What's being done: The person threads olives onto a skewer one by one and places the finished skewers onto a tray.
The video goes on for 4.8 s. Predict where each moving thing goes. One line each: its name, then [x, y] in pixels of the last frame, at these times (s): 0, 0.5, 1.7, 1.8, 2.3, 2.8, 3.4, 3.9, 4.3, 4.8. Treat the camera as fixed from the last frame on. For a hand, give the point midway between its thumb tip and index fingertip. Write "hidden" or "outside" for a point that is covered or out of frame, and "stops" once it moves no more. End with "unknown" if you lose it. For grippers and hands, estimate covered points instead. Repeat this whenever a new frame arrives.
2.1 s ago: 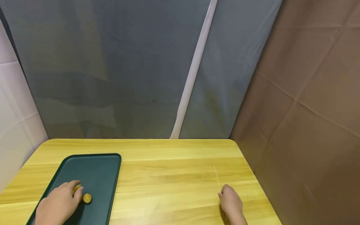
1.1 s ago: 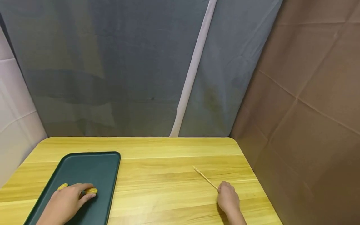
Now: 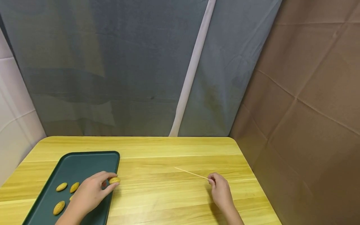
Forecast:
thin wooden skewer: [200, 176] [199, 177] [195, 177] [195, 177] [193, 179] [193, 177] [189, 179] [186, 180] [182, 181] [178, 181]
yellow-green olive: [115, 181] [120, 180] [127, 180] [127, 180] [129, 180] [130, 181] [132, 182] [135, 183] [137, 183] [139, 184]
left hand: [113, 180] [118, 179] [125, 179] [125, 179] [126, 179] [127, 180] [130, 182] [132, 182] [134, 183] [136, 184]
right hand: [200, 178] [198, 177] [194, 178] [194, 178] [194, 179] [194, 177] [192, 179] [189, 180] [186, 181] [185, 181]

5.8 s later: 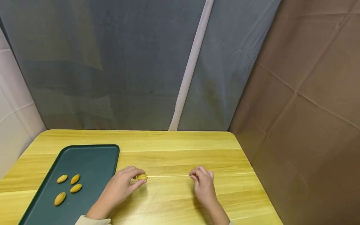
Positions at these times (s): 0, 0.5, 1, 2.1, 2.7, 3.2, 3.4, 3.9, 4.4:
thin wooden skewer: [175, 176] [175, 178] [175, 179] [173, 180] [172, 180] [172, 181] [172, 181] [171, 181] [168, 181]

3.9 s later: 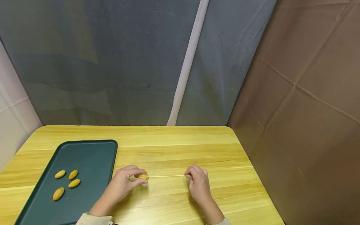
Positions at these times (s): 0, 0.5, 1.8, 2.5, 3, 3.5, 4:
thin wooden skewer: [170, 176] [167, 176] [163, 176] [161, 177] [160, 178] stops
right hand: [177, 175] [176, 174] [174, 174] [172, 175] [170, 176] stops

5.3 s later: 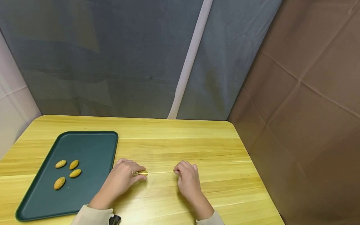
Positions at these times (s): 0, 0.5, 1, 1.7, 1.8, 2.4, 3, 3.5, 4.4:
yellow-green olive: [142, 173] [142, 173] [143, 173] [143, 174] [143, 174] [144, 174] [146, 174] [148, 174] [150, 175]
left hand: [139, 174] [139, 174] [140, 174] [140, 175] [140, 175] [141, 175] [143, 174] [145, 175] [147, 176]

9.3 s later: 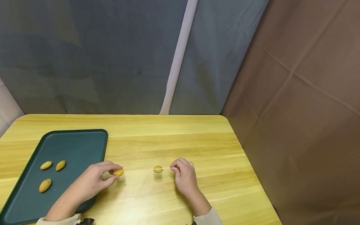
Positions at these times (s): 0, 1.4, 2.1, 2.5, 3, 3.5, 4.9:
thin wooden skewer: [152, 169] [148, 174] [146, 175] stops
yellow-green olive: [158, 169] [155, 173] [153, 174] stops
yellow-green olive: [118, 173] [124, 178] [127, 178] [130, 178] [131, 179] [134, 178] [140, 175]
left hand: [114, 173] [121, 178] [124, 178] [126, 178] [128, 179] [130, 178] [109, 169]
right hand: [163, 168] [160, 170] [158, 171] stops

